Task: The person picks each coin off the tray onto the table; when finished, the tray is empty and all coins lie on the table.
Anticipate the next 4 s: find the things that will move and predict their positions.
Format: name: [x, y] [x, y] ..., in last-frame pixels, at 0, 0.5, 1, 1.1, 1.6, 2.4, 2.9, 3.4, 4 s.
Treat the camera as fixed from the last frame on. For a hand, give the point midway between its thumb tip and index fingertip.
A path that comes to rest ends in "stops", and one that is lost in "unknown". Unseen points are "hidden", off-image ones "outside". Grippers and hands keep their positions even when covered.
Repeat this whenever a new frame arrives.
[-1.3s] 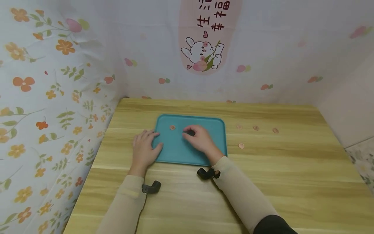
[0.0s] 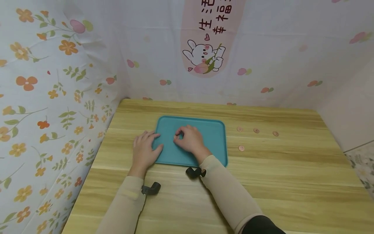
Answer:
small copper coin: [176, 137] [177, 136] [178, 137] [178, 137] [178, 139] [197, 138] hidden hidden [258, 146]
right hand: [177, 137] [179, 134] [179, 136] [179, 136] [180, 138] [198, 138] [231, 138] [258, 144] [260, 148]

